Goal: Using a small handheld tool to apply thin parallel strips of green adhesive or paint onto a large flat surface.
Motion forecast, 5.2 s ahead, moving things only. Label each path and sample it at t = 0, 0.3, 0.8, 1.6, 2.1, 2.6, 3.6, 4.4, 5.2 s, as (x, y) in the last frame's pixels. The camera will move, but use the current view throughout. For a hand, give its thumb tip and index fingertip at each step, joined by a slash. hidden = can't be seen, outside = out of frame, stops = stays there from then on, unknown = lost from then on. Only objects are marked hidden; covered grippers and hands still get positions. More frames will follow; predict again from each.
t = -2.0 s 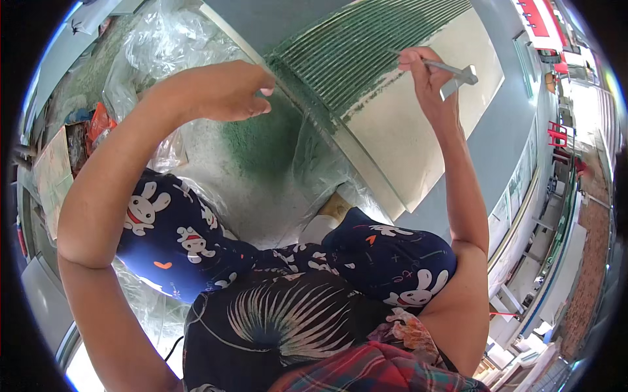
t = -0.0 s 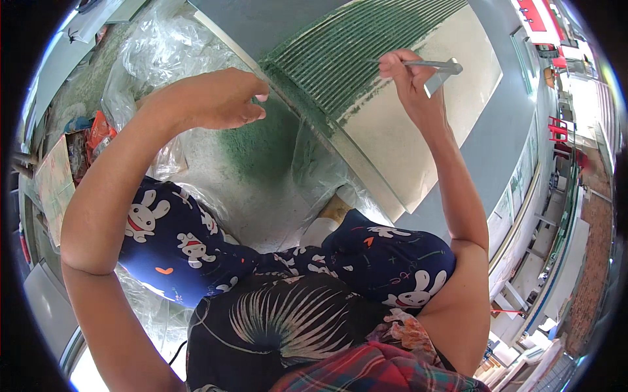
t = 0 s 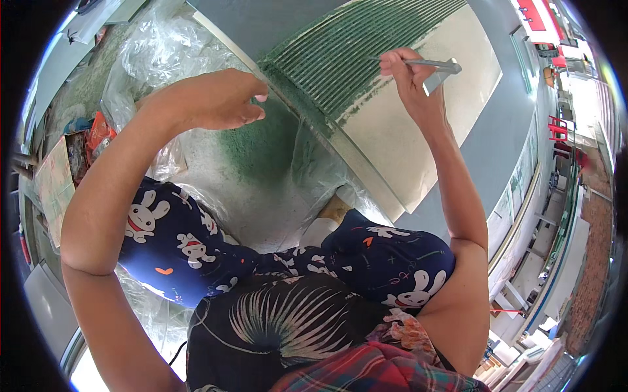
T-shaped metal hand tool: (432, 64) (458, 56) (454, 37) (441, 28) (415, 54) (328, 138) (444, 27) (337, 103) (455, 26)
left hand: (257, 114)/(256, 99) (252, 114)/(253, 99) (249, 118)/(248, 104) (251, 120)/(249, 107) (252, 118)/(251, 103) (254, 116)/(251, 102) (247, 120)/(245, 107) stops
right hand: (385, 58)/(384, 62) (427, 39)/(417, 39) (433, 23)/(427, 21) (426, 15)/(423, 15) (398, 40)/(399, 42) (308, 129)/(311, 127) (428, 15)/(427, 14) (334, 85)/(343, 89) (435, 14)/(428, 11)

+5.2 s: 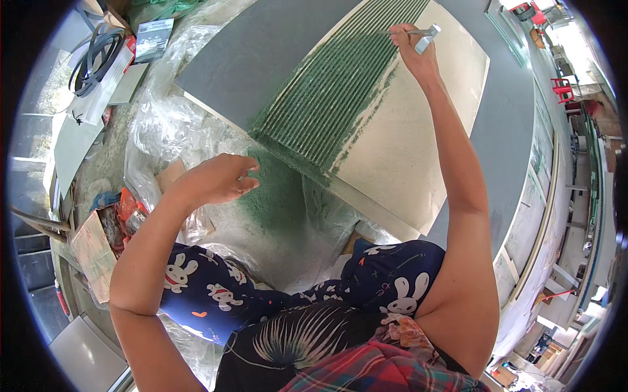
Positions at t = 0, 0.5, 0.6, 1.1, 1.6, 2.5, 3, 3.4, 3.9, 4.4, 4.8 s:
T-shaped metal hand tool: (421, 33) (414, 34) (411, 34) (395, 67) (373, 108) (386, 74) (413, 36) (402, 40) (381, 77) (337, 141) (355, 109)
right hand: (398, 30)/(392, 28) (391, 30)/(389, 29) (388, 32)/(386, 32) (370, 63)/(370, 63) (349, 102)/(350, 100) (350, 78)/(342, 78) (392, 33)/(387, 33) (379, 39)/(377, 39) (356, 73)/(356, 70) (317, 135)/(319, 131) (320, 118)/(315, 118)

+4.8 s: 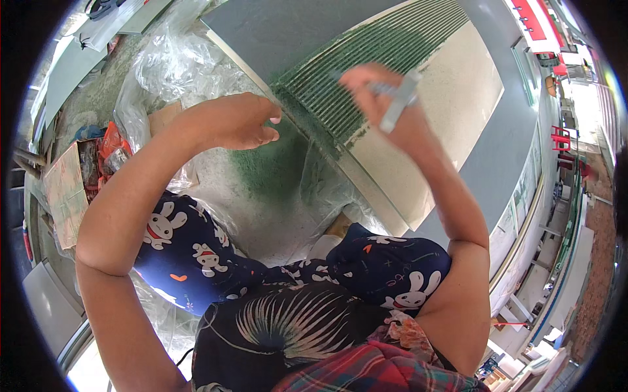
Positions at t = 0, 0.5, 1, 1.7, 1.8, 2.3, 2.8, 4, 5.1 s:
T-shaped metal hand tool: (392, 92) (449, 44) (437, 42) (395, 81) (380, 95) (366, 114) (448, 38) (377, 91) (445, 36)
right hand: (355, 91)/(349, 89) (429, 36)/(421, 34) (416, 33)/(413, 33) (372, 72)/(372, 73) (361, 84)/(362, 84) (335, 113)/(331, 111) (427, 30)/(418, 31) (358, 81)/(359, 81) (423, 25)/(415, 25)

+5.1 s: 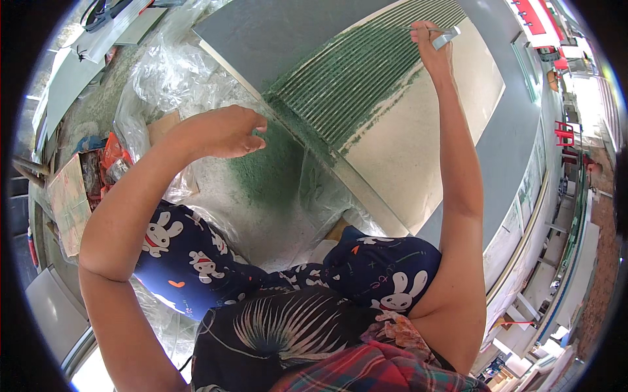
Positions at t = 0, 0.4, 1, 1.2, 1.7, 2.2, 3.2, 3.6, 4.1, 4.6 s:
T-shaped metal hand tool: (442, 34) (425, 33) (400, 56) (388, 66) (325, 145) (436, 38) (410, 40) (373, 68) (312, 147) (431, 32)
right hand: (418, 24)/(410, 25) (403, 27)/(400, 27) (374, 51)/(371, 55) (361, 62)/(361, 66) (303, 135)/(309, 132) (406, 31)/(394, 32) (387, 36)/(383, 36) (348, 64)/(350, 64) (289, 140)/(286, 137) (406, 25)/(398, 23)

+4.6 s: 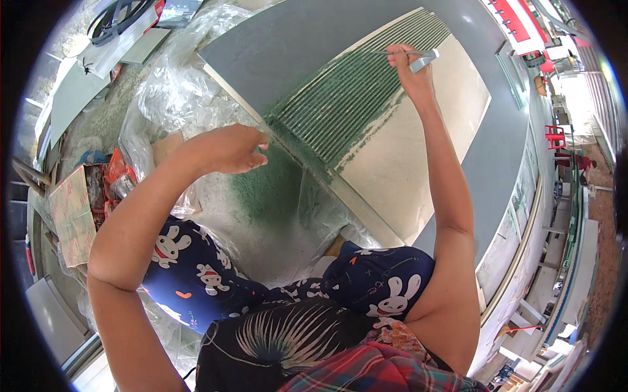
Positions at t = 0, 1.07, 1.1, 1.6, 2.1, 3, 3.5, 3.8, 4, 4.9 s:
T-shaped metal hand tool: (418, 54) (357, 82) (351, 86) (272, 182) (401, 65) (407, 50) (382, 55) (357, 63) (340, 75) (421, 41)
left hand: (261, 160)/(260, 146) (262, 160)/(261, 147) (263, 158)/(263, 145) (239, 132)/(245, 126) (251, 151)/(250, 140) (258, 160)/(256, 148) (259, 162)/(258, 149) (260, 162)/(259, 149) (260, 161)/(259, 147) (244, 154)/(241, 147)
right hand: (395, 49)/(388, 47) (344, 81)/(345, 83) (338, 85)/(341, 88) (266, 188)/(272, 186) (365, 61)/(360, 67) (390, 45)/(390, 49) (371, 50)/(372, 53) (346, 66)/(353, 68) (330, 79)/(338, 78) (395, 39)/(387, 37)

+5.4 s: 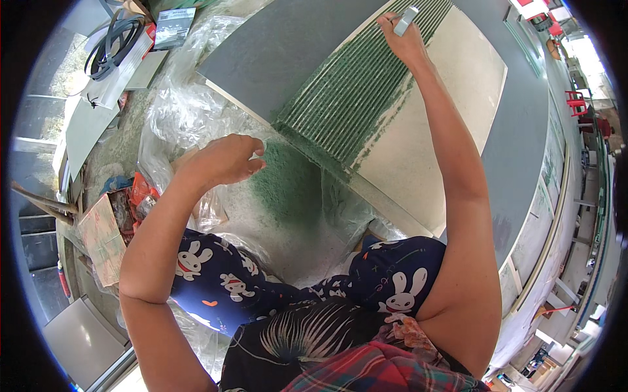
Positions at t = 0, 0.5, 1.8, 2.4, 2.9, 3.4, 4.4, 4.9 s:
T-shaped metal hand tool: (403, 20) (402, 17) (291, 127) (408, 14) (398, 17) (360, 33) (408, 17) (410, 29)
left hand: (258, 165)/(254, 155) (260, 167)/(256, 154) (242, 149)/(237, 151) (250, 157)/(245, 154) (254, 161)/(248, 157) stops
right hand: (378, 19)/(380, 19) (379, 17)/(382, 17) (291, 125)/(293, 118) (382, 16)/(377, 18) (377, 19)/(378, 21) (343, 43)/(348, 45) (366, 26)/(365, 38) (384, 31)/(378, 31)

